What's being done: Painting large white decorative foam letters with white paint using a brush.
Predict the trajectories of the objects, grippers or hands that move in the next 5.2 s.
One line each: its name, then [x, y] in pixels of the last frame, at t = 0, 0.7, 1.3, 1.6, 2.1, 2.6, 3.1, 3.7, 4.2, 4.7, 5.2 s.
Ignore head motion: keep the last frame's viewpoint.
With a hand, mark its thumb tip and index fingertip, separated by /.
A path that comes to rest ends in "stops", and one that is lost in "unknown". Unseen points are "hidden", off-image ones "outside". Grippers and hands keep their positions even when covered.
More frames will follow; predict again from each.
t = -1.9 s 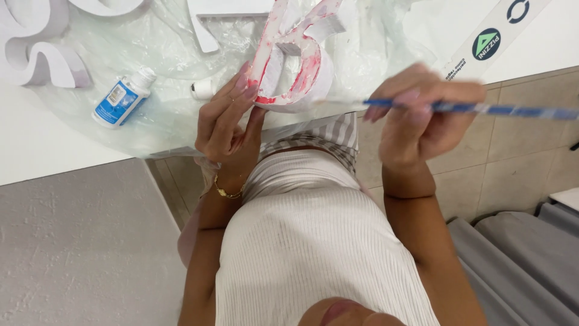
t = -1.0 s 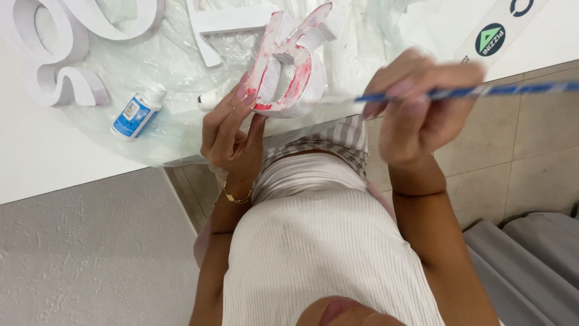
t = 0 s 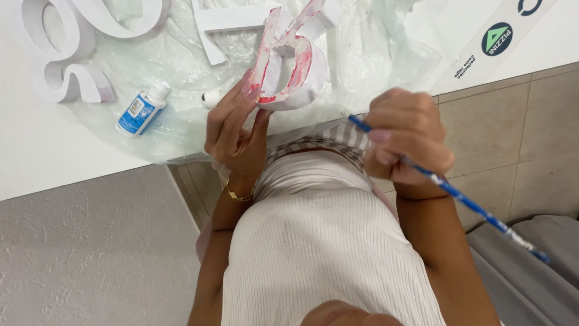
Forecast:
white foam letter R with red-stained face: [288, 45] [285, 44] [284, 43] [286, 45] [286, 43] [285, 44] [286, 45] [284, 43] [296, 53] [296, 65] [293, 64]
blue-handled paintbrush: [418, 168] [398, 183] [349, 187] [333, 186] [326, 187] [325, 188] [317, 185] [333, 178] [444, 105] [415, 80] [411, 51]
left hand: [271, 101]/[256, 94] [267, 104]/[253, 98] [273, 104]/[262, 99] [274, 104]/[264, 100] [271, 103]/[261, 97] [271, 103]/[260, 97] [271, 103]/[262, 98] [269, 104]/[260, 98] [260, 103]/[251, 100] [256, 104]/[248, 98] [253, 104]/[246, 99]
right hand: [370, 144]/[358, 146] [357, 158]/[351, 161] [333, 172]/[328, 165] [329, 170]/[320, 165] [323, 175]/[314, 171] [323, 180]/[315, 174] [312, 175]/[307, 169] [319, 169]/[311, 167] [450, 103]/[431, 101] [430, 71]/[409, 73] [422, 40]/[413, 23]

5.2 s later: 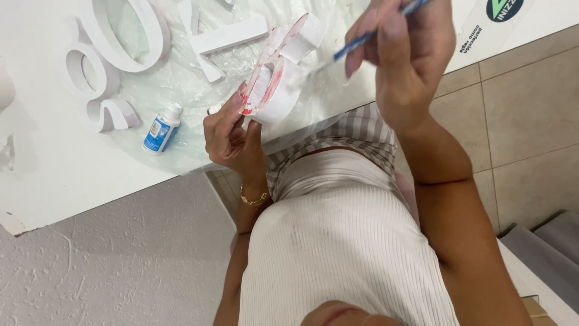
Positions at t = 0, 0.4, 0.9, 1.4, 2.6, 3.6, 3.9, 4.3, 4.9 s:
white foam letter R with red-stained face: [282, 65] [283, 63] [283, 71] [281, 69] [283, 58] [289, 74] [300, 81] [288, 71] [288, 71]
blue-handled paintbrush: [375, 32] [349, 28] [354, 24] [355, 18] [380, 142] [454, 49] [498, 56] [470, 56] [374, 89]
left hand: [251, 109]/[240, 105] [254, 107]/[240, 103] [254, 109]/[239, 103] [251, 109]/[237, 103] [258, 108]/[244, 104] [257, 114]/[240, 103] [272, 112]/[239, 95] [218, 124]/[201, 121] [175, 131]/[157, 118]
right hand: [384, 19]/[372, 3] [359, 21]/[335, 32] [369, 11]/[348, 23] [370, 15]/[351, 16] [354, 103]/[329, 113] [457, 38]/[434, 41] [556, 55]/[526, 50] [514, 56]/[487, 50] [375, 88]/[374, 83]

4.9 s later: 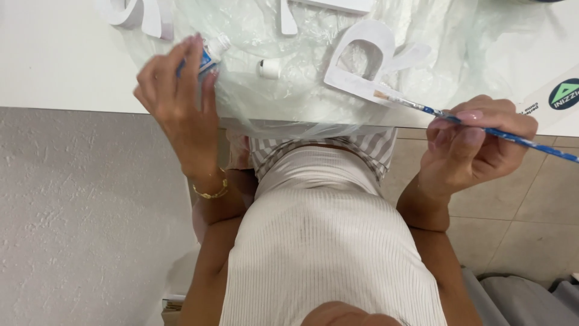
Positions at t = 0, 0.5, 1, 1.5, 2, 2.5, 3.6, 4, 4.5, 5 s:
white foam letter R with red-stained face: [373, 63] [373, 63] [373, 63] [373, 63] [373, 63] [373, 63] [377, 102] [352, 92] stops
blue-handled paintbrush: [470, 124] [387, 127] [350, 166] [340, 165] [479, 155] [453, 142] [542, 174] [461, 164] [437, 160] [424, 159]
small white paint bottle with blue label: [201, 58] [217, 80] [247, 91] [251, 93] [216, 62] [221, 62] stops
left hand: [219, 68]/[206, 44] [233, 85]/[196, 73] [255, 92]/[228, 95] [261, 96]/[227, 98] [228, 69]/[201, 57] [332, 99]/[319, 68] [331, 108]/[323, 85] [314, 100]/[302, 92] [313, 99]/[301, 93] [309, 100]/[300, 91]
right hand: [478, 125]/[469, 118] [386, 128]/[376, 116] [339, 166]/[333, 148] [325, 167]/[316, 148] [495, 173]/[509, 177] [421, 160]/[415, 150] [550, 223]/[547, 197] [481, 177]/[455, 162] [445, 175]/[427, 159] [432, 174]/[420, 162]

